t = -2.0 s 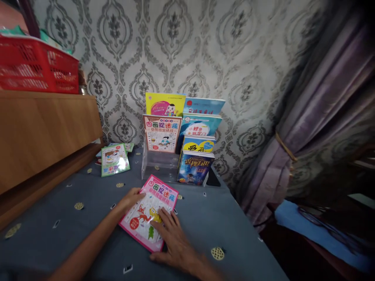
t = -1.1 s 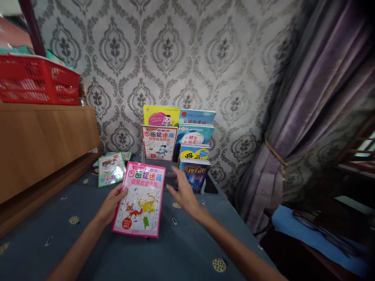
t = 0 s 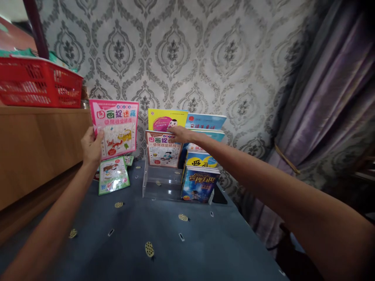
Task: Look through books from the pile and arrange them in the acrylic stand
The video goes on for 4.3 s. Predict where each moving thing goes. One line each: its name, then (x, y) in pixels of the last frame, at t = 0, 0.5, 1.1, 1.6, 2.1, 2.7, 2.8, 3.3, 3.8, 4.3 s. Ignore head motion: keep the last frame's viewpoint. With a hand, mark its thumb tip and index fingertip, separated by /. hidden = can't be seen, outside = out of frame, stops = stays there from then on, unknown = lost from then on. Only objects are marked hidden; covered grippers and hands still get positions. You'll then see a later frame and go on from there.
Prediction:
pink-bordered puzzle book: (115, 130) (157, 105) (160, 109) (173, 127) (173, 129) (179, 131) (178, 131) stops
left hand: (105, 129)/(103, 129) (139, 107)/(138, 105) (144, 109)/(145, 108) (153, 119)/(155, 121) (149, 125)/(156, 128) (160, 124)/(161, 126) (160, 126)/(161, 129) (158, 136)/(161, 127) (154, 140)/(160, 135) (154, 141)/(159, 137)
right hand: (170, 141)/(168, 139) (170, 141)/(167, 140) (178, 126)/(180, 133) (185, 130)/(183, 135) (186, 128)/(184, 133) (186, 130)/(181, 128) (186, 132)/(180, 131) (188, 141)/(183, 134) (185, 150)/(179, 144) (185, 151)/(182, 145)

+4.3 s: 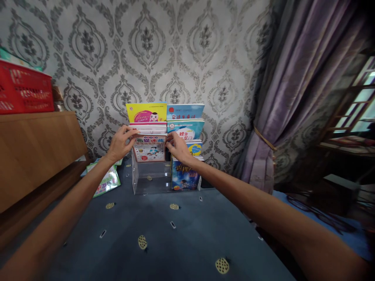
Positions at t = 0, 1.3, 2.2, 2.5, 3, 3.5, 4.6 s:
white Journey to the West book: (150, 130) (150, 134) (148, 133) (148, 134) (146, 135) (143, 134) (141, 113)
left hand: (134, 137)/(140, 132) (135, 140)/(139, 137) (136, 141)/(139, 138) (136, 143)/(139, 141) (136, 143)/(138, 141) (135, 143)/(138, 141) (136, 140)/(138, 136)
right hand: (168, 143)/(164, 138) (167, 146)/(162, 129) (165, 126)/(158, 126) (160, 128)/(156, 128) (157, 133)/(154, 134) (154, 136)/(148, 129) (143, 95)/(147, 97)

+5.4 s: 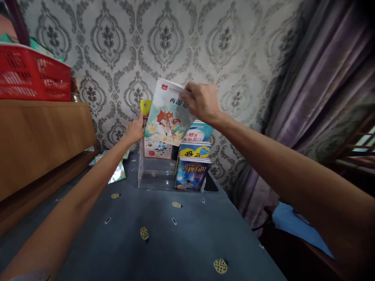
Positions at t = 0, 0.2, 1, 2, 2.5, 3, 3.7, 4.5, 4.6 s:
white Journey to the West book: (171, 114) (162, 120) (158, 139) stops
green-bordered puzzle book: (116, 170) (116, 170) (116, 170) (116, 170) (116, 170) (116, 170) (108, 168) (111, 182) (111, 188)
left hand: (145, 127)/(144, 118) (143, 127)/(145, 118) (145, 136)/(145, 128) (146, 137)/(145, 131) (145, 137)/(147, 130) (144, 142)/(145, 133) (104, 177)/(98, 173) (105, 195)/(104, 191) (103, 201)/(104, 197)
right hand: (180, 93)/(183, 96) (170, 104)/(172, 106) (164, 127)/(164, 127) (177, 144)/(177, 131) unknown

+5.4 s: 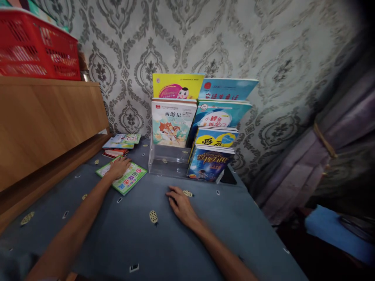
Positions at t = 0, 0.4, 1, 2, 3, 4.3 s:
green-bordered puzzle book: (122, 174) (123, 186) (157, 208) (164, 216) stops
left hand: (130, 163)/(131, 161) (125, 173)/(121, 171) (142, 199)/(142, 190) (151, 189)/(153, 187) (151, 188)/(154, 187) (157, 189)/(158, 187)
right hand: (170, 199)/(164, 195) (170, 198)/(164, 195) (172, 193)/(169, 192) (183, 207)/(186, 212) (169, 199)/(168, 188) (185, 188)/(179, 180)

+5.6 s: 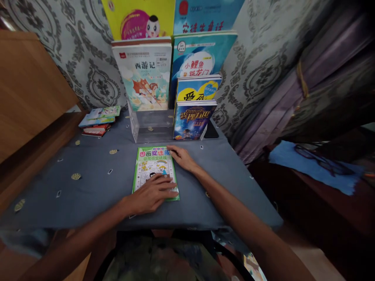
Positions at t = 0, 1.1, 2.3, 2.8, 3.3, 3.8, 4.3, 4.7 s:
green-bordered puzzle book: (155, 172) (155, 172) (152, 173) (143, 174) (133, 171) stops
left hand: (164, 196)/(181, 196) (136, 155)/(141, 151) (141, 158)/(141, 151) (141, 153)/(143, 150) (159, 175)/(157, 168) (158, 172)/(156, 174) (158, 172)/(156, 174) (146, 174)/(147, 169)
right hand: (170, 152)/(164, 147) (142, 164)/(135, 162) (167, 199)/(158, 186) (150, 197)/(144, 187) (168, 159)/(164, 158) (176, 155)/(171, 153) (175, 157)/(168, 154) (168, 167)/(162, 162)

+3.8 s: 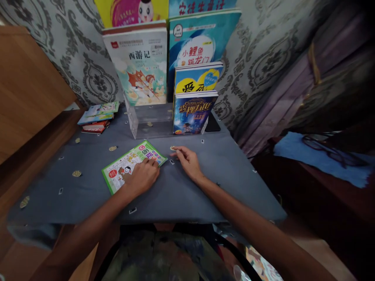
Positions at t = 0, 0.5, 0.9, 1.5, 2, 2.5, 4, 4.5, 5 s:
left hand: (158, 168)/(156, 170) (158, 168)/(156, 170) (145, 170)/(146, 165) (131, 172)/(126, 166) (146, 182)/(146, 170) (147, 184)/(150, 178) (133, 153)/(131, 145) (128, 150)/(130, 144) (124, 148)/(126, 145)
right hand: (176, 150)/(171, 149) (174, 153)/(168, 149) (167, 162)/(162, 157) (157, 151)/(155, 140) (157, 147)/(155, 138) (157, 152)/(153, 146) (148, 150)/(153, 140) (143, 177)/(144, 160) (146, 173)/(151, 148)

